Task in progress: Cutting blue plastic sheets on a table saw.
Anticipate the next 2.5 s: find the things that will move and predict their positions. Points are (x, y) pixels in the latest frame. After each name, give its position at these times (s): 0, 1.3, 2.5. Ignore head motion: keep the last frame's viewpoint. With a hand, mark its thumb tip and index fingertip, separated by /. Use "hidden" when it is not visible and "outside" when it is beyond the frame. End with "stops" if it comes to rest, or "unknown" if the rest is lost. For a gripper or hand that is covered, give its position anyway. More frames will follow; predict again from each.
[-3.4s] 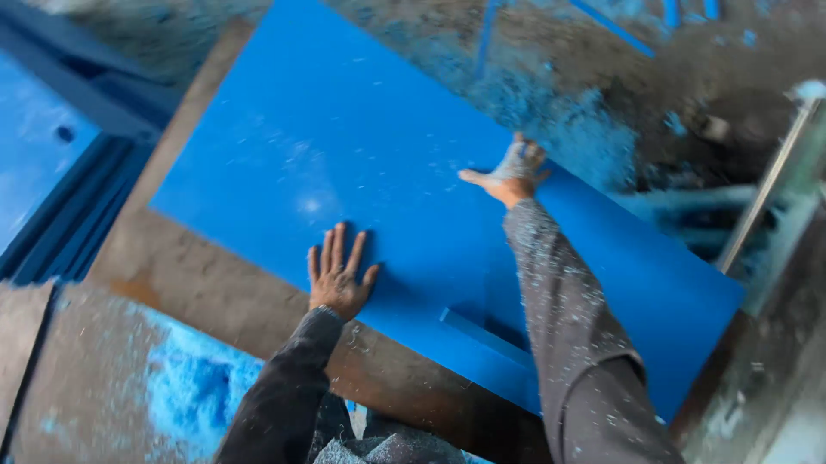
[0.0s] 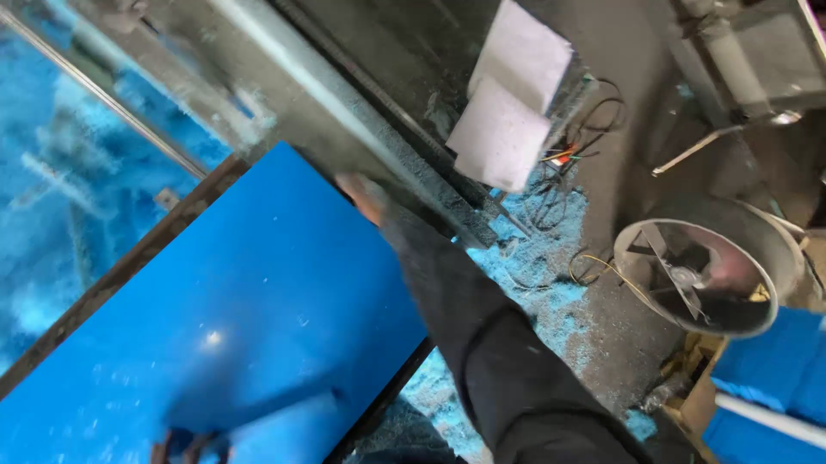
large blue plastic sheet: (194, 354) (153, 425) outside
left hand: (221, 436)/(201, 432) (224, 401)/(179, 400) outside
right hand: (367, 198)/(360, 196) (445, 282)/(450, 274) outside

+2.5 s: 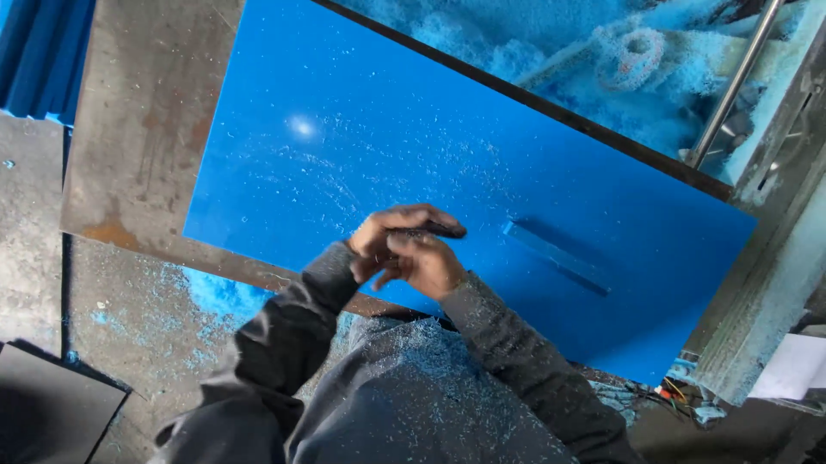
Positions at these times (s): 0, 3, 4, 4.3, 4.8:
large blue plastic sheet: (445, 180) (497, 173) (618, 257) (618, 253) (609, 239)
blue push stick: (558, 258) (646, 411) (730, 451) stops
brown sliding saw table: (290, 281) (290, 281) (520, 363) (515, 359) (522, 350)
left hand: (421, 223)/(448, 214) (331, 145)/(291, 127) (582, 353)/(620, 303) (577, 354)/(619, 302) (585, 353)/(629, 300)
right hand: (401, 235)/(381, 244) (615, 403)/(607, 396) outside stops

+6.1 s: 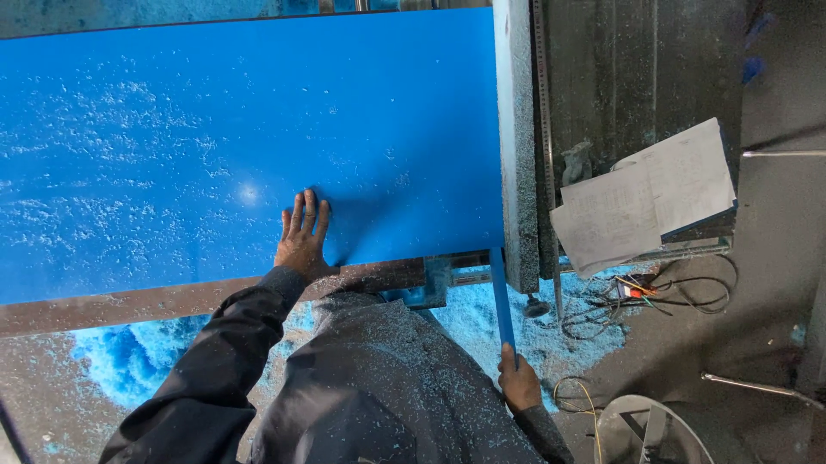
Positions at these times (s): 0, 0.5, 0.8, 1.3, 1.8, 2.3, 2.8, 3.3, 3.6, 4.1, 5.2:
large blue plastic sheet: (232, 152) (229, 147) (230, 145) (229, 141) (241, 133) (249, 126) (248, 119) (246, 113) (246, 108) (247, 94) (241, 68)
blue push stick: (502, 305) (503, 298) (503, 296) (502, 292) (503, 284) (505, 268) (506, 254) (505, 239) (504, 233) (504, 217) (501, 180)
brown sliding saw table: (174, 302) (174, 298) (175, 295) (176, 290) (179, 284) (185, 271) (189, 263) (187, 255) (189, 250) (188, 236) (181, 206)
left hand: (341, 272)/(325, 202) (349, 267)/(327, 197) (348, 265)/(326, 194) (347, 260)/(326, 189) (344, 254)/(327, 181) (340, 242)/(322, 168) (339, 230)/(317, 157) (336, 221)/(313, 144) (335, 215)/(312, 138) (332, 202)/(306, 122) (325, 168)/(296, 85)
right hand: (506, 347)/(501, 369) (507, 339)/(503, 365) (507, 338)/(503, 362) (508, 335)/(504, 359) (508, 324)/(506, 353) (508, 311)/(506, 335) (509, 292)/(509, 325) (511, 283)/(511, 315) (510, 274)/(512, 310) (509, 261)/(508, 289) (502, 224)/(504, 253)

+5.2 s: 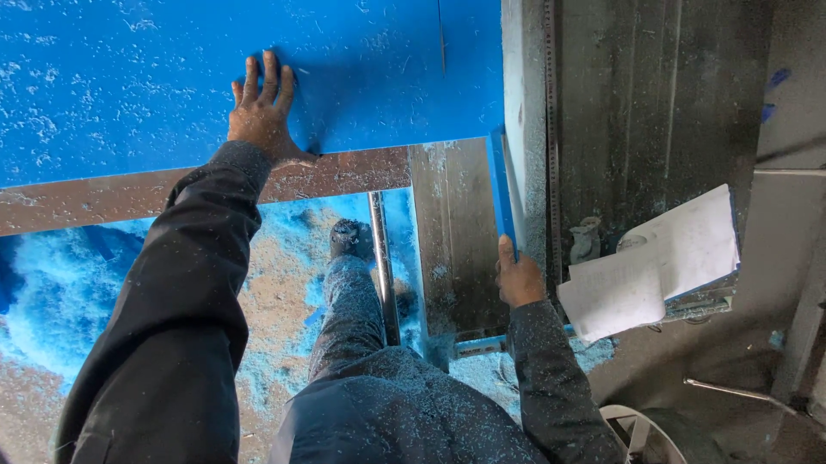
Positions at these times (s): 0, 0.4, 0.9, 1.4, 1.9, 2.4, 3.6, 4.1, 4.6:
large blue plastic sheet: (226, 45) (225, 31) (208, 20) (193, 30) (147, 15) (104, 6) (146, 31) (134, 56) (113, 128)
blue push stick: (503, 193) (501, 181) (510, 160) (505, 97) (426, 216) (318, 131) (316, 134) (302, 160) (299, 215)
brown sliding saw table: (148, 195) (143, 181) (143, 171) (127, 192) (108, 187) (97, 183) (149, 215) (132, 246) (87, 286)
narrow blue plastic strip: (472, 52) (472, 40) (477, 27) hidden hidden hidden hidden hidden hidden
left hand: (315, 162)/(288, 67) (312, 150)/(284, 52) (316, 135)/(285, 38) (307, 154)/(274, 56) (333, 140)/(300, 48) (253, 106)/(247, 95) outside outside (164, 39)/outside
right hand: (501, 240)/(499, 269) (501, 227)/(498, 259) (511, 212)/(511, 246) (509, 166)/(500, 202) (422, 268)/(411, 289) (318, 190)/(324, 203) (290, 199)/(328, 191) (318, 225)/(349, 204) (307, 273)/(342, 250)

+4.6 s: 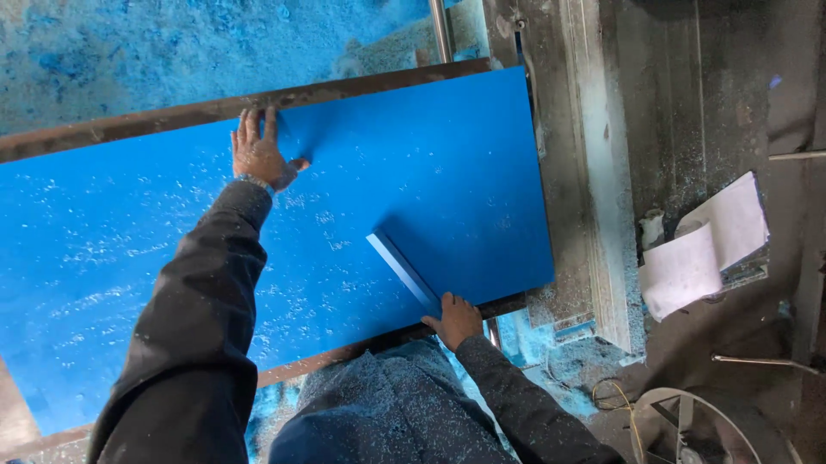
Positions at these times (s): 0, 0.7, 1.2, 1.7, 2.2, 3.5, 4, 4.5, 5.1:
large blue plastic sheet: (271, 238) (258, 256) (255, 254) (291, 245) (293, 232) (346, 218) (385, 212) (382, 201) (367, 205)
blue push stick: (405, 273) (405, 297) (408, 295) (427, 282) (425, 275) (514, 317) (569, 315) stops
brown sliding saw table: (277, 374) (222, 405) (223, 394) (223, 394) (223, 394) (227, 389) (316, 364) (314, 360) (324, 353)
left hand: (307, 162)/(267, 103) (109, 264)/(61, 253) (7, 279)/outside (38, 258)/(22, 263) (16, 246)/(32, 237) (419, 315)/(411, 261) (454, 307)/(450, 248) (454, 305)/(450, 246) (456, 299)/(458, 242)
right hand: (426, 320)/(448, 294) (420, 342)/(444, 323) (423, 338)/(458, 323) (436, 325)/(467, 312) (436, 316)/(469, 302) (517, 355)/(507, 369) (586, 352)/(575, 367) stops

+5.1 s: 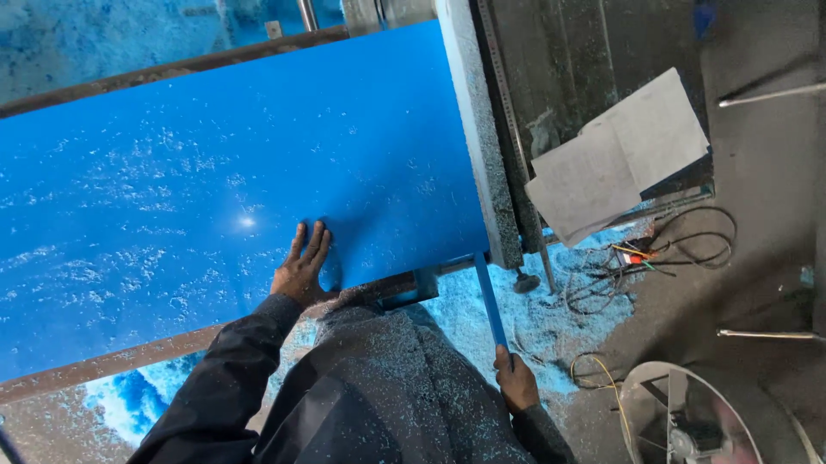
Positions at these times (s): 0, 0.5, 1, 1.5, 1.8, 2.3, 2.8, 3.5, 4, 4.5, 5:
large blue plastic sheet: (213, 193) (213, 190) (211, 189) (211, 184) (214, 186) (219, 174) (221, 167) (209, 157) (203, 142) (203, 126) (205, 114)
blue push stick: (492, 307) (497, 299) (497, 297) (496, 294) (496, 289) (494, 274) (491, 262) (487, 245) (482, 227) (476, 206) (473, 189)
brown sliding saw table: (174, 347) (178, 341) (178, 337) (180, 333) (186, 334) (184, 322) (179, 314) (171, 304) (169, 289) (166, 270) (167, 256)
left hand: (336, 293)/(326, 230) (341, 288)/(329, 227) (340, 286)/(328, 224) (340, 283)/(329, 221) (336, 284)/(326, 219) (334, 274)/(321, 208) (328, 263)/(314, 195) (324, 252)/(308, 180) (316, 237)/(300, 164) (311, 218)/(292, 144) (304, 206)/(285, 129)
right hand: (501, 349)/(498, 369) (506, 341)/(504, 359) (505, 338)/(505, 356) (503, 336)/(502, 357) (504, 327)/(506, 348) (502, 315)/(503, 334) (497, 301)/(499, 322) (494, 283)/(499, 308) (488, 264)/(495, 289) (482, 242)/(489, 270) (479, 226)/(488, 252)

